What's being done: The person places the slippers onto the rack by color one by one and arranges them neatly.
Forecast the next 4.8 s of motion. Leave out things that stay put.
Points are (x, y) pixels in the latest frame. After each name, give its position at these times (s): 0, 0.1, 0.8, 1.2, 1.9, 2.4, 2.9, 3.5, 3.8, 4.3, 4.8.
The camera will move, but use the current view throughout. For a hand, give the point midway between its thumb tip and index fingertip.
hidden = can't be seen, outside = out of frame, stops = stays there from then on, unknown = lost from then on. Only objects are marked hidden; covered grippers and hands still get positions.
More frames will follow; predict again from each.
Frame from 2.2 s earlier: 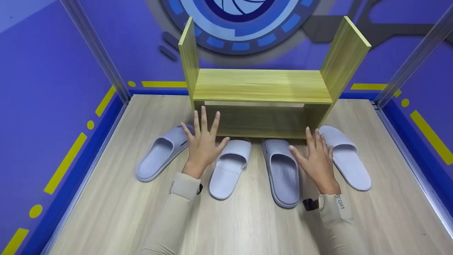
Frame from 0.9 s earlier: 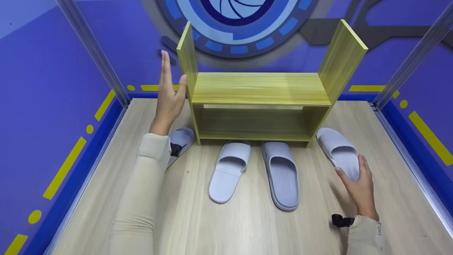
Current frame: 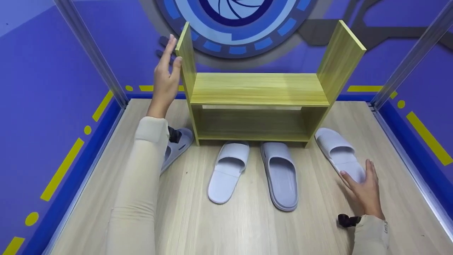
white slipper: (340, 157) (340, 157) (340, 157) (340, 157) (340, 157) (340, 157) (340, 158) (341, 159) (343, 160) (347, 161) (350, 161)
right hand: (357, 169) (358, 169) (355, 172) (354, 174) (354, 174) (348, 162) (345, 161) (347, 163) (350, 165) (357, 166) (361, 165)

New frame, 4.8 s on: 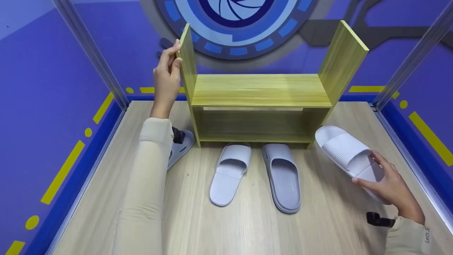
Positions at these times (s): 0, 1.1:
white slipper: (353, 162) (336, 138)
right hand: (365, 167) (347, 144)

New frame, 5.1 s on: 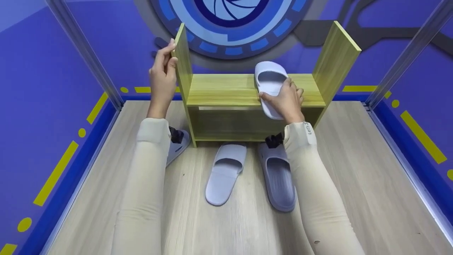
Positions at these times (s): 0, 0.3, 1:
left hand: (181, 55) (180, 55) (179, 72)
right hand: (278, 89) (280, 88) (288, 77)

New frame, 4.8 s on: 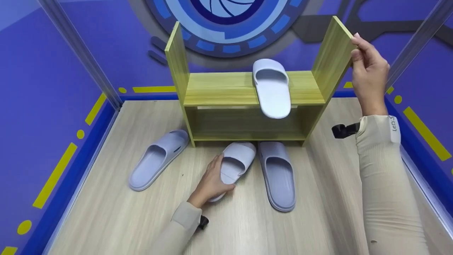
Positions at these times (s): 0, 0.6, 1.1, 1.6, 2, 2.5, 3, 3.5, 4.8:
white slipper: (231, 169) (227, 168) (227, 163) (223, 150) (220, 138) (218, 119) (218, 106) (222, 101) (232, 91)
left hand: (231, 171) (227, 169) (224, 166) (218, 154) (216, 141) (216, 123) (217, 109) (222, 100) (233, 90)

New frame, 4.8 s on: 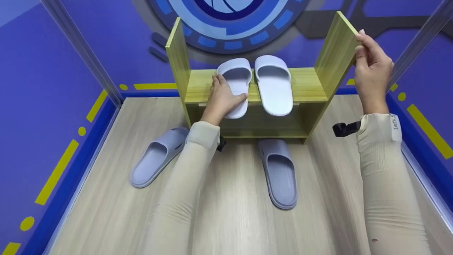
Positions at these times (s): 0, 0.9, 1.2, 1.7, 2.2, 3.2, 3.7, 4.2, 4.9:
left hand: (234, 87) (241, 84) (240, 83) (233, 94) (215, 122) (171, 146) (165, 152) (164, 153) (163, 158)

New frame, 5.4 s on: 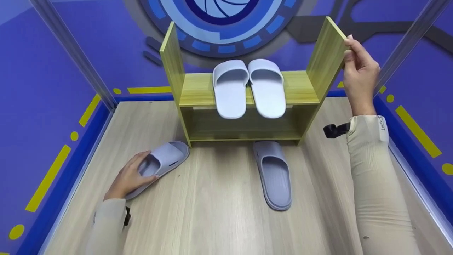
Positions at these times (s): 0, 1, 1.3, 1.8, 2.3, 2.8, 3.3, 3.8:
gray slipper: (155, 168) (170, 174) (178, 174) (191, 172) (203, 166) (211, 154) (216, 146) (220, 143)
left hand: (158, 167) (170, 175) (180, 175) (191, 173) (202, 167) (209, 155) (215, 146) (219, 143)

